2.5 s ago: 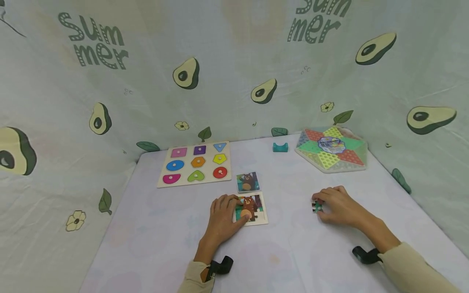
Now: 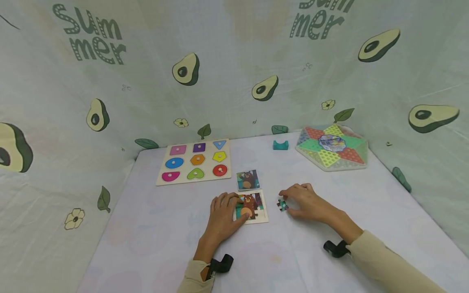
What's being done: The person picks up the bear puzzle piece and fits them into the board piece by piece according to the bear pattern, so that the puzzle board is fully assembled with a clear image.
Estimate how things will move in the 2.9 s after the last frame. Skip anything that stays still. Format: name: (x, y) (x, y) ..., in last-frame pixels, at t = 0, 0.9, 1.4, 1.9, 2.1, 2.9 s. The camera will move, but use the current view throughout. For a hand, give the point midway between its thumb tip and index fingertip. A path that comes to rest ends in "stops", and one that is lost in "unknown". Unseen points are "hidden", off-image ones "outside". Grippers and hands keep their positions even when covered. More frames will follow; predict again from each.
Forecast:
small teal and brown jigsaw piece: (283, 204) (278, 205) (271, 207) (265, 210) (262, 211) (259, 214)
right hand: (286, 204) (280, 207) (273, 209) (267, 212) (265, 212) (261, 217)

